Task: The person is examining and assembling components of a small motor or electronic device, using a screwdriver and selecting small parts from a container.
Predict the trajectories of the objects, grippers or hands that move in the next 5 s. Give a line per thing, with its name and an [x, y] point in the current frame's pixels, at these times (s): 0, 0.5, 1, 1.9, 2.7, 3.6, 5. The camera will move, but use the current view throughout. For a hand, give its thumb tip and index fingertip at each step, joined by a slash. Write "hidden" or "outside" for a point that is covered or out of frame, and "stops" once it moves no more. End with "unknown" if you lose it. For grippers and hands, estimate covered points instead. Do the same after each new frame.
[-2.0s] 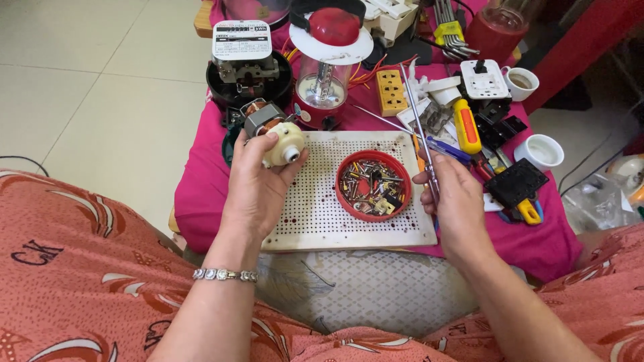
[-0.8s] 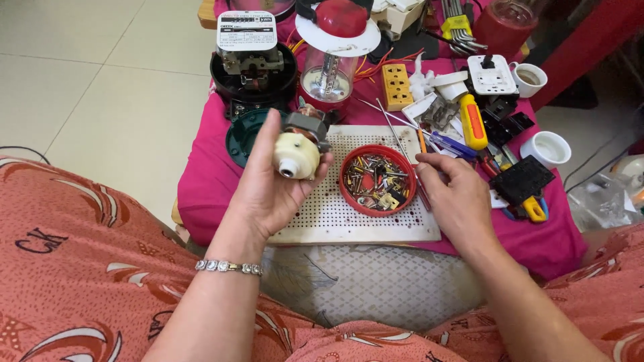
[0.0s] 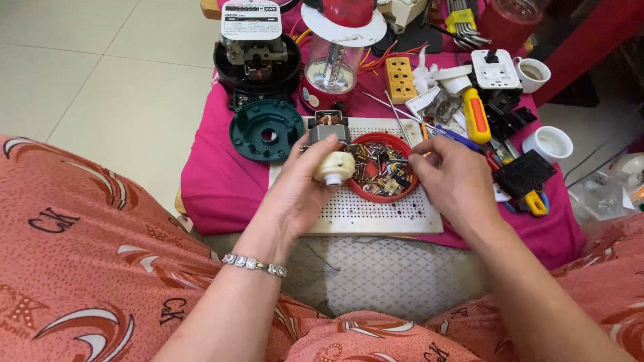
small electric motor with cream plastic end: [331, 148] [335, 143] [355, 155] [369, 163] [332, 138] [321, 136] [320, 137]
small metal screw: [399, 160] [382, 181] [401, 155] [396, 160] hidden hidden hidden
left hand: [333, 136]/[312, 132] [348, 144]/[330, 121] [378, 181]/[353, 125] [387, 193]/[369, 131] [358, 154]/[320, 114] [348, 149]/[307, 114] [349, 148]/[306, 117]
right hand: [414, 163]/[415, 156] [390, 191]/[391, 183] [410, 152]/[404, 138] [404, 151]/[404, 156] [401, 183]/[403, 181] [407, 172]/[391, 167] [438, 170]/[405, 171]

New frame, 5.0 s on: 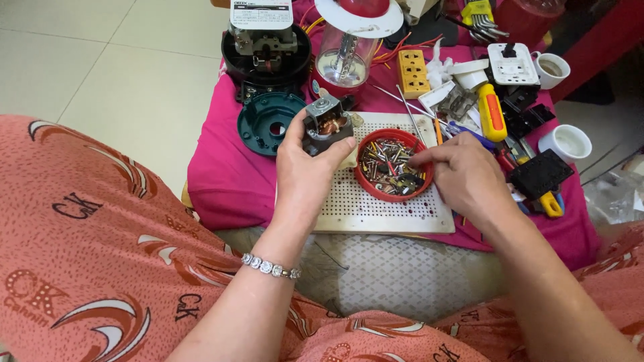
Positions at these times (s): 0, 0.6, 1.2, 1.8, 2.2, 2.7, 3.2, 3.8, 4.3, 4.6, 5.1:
small electric motor with cream plastic end: [329, 129] [329, 128] [328, 127] [330, 128] [330, 129] [330, 129] [374, 147] [379, 151] [395, 163] [413, 164] [417, 168]
left hand: [358, 140]/[315, 108] [357, 141]/[314, 108] [357, 140]/[314, 107] [359, 141]/[317, 107] [358, 144]/[317, 109] [360, 142]/[316, 107] [390, 161]/[378, 129] [396, 161]/[381, 137] [415, 184]/[396, 158] [419, 184]/[402, 141] [397, 162]/[392, 138]
right hand: [447, 165]/[413, 166] [438, 159]/[405, 153] [443, 171]/[410, 181] [407, 184]/[388, 187] [394, 187]/[382, 183] [390, 189]/[389, 180] [409, 140]/[410, 125] [424, 173]/[401, 135] [383, 162]/[395, 136] [403, 159]/[406, 137] [404, 173]/[414, 134]

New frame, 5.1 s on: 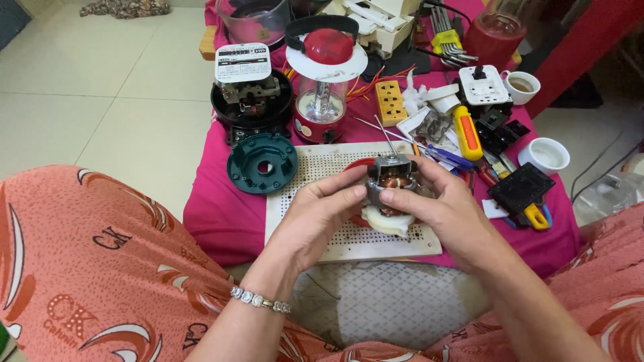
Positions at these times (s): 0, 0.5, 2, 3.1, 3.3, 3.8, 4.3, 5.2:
small electric motor with cream plastic end: [390, 193] [396, 182] [388, 186] [350, 236] [351, 235] [350, 237] [360, 225] [357, 229]
left hand: [370, 190]/[366, 165] [358, 185]/[355, 171] [351, 183]/[358, 182] [306, 166]/[365, 185] [307, 165]/[365, 185] [302, 166]/[363, 182] [315, 157]/[374, 169] [333, 176]/[372, 182]
right hand: [377, 200]/[386, 160] [377, 198]/[397, 147] [377, 197]/[381, 163] [345, 227]/[340, 226] [347, 227]/[342, 226] [348, 222]/[343, 231] [351, 200]/[354, 216] [349, 209]/[352, 220]

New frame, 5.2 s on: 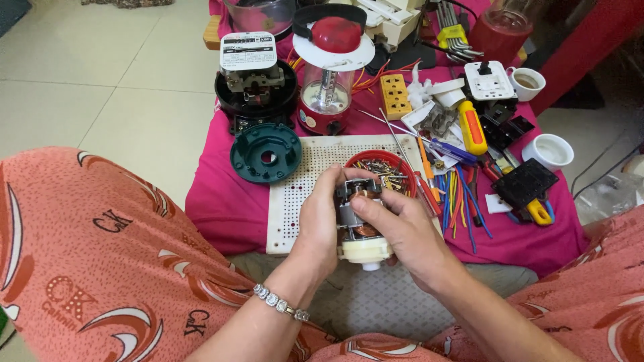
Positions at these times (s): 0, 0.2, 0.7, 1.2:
small electric motor with cream plastic end: [360, 220] [358, 220] [396, 186] [401, 185]
left hand: [337, 167]/[375, 174] [331, 162]/[375, 172] [358, 166]/[364, 173] [380, 187]/[373, 173]
right hand: [352, 200]/[355, 212] [350, 200]/[351, 209] [398, 164]/[397, 171] [390, 171]/[398, 163]

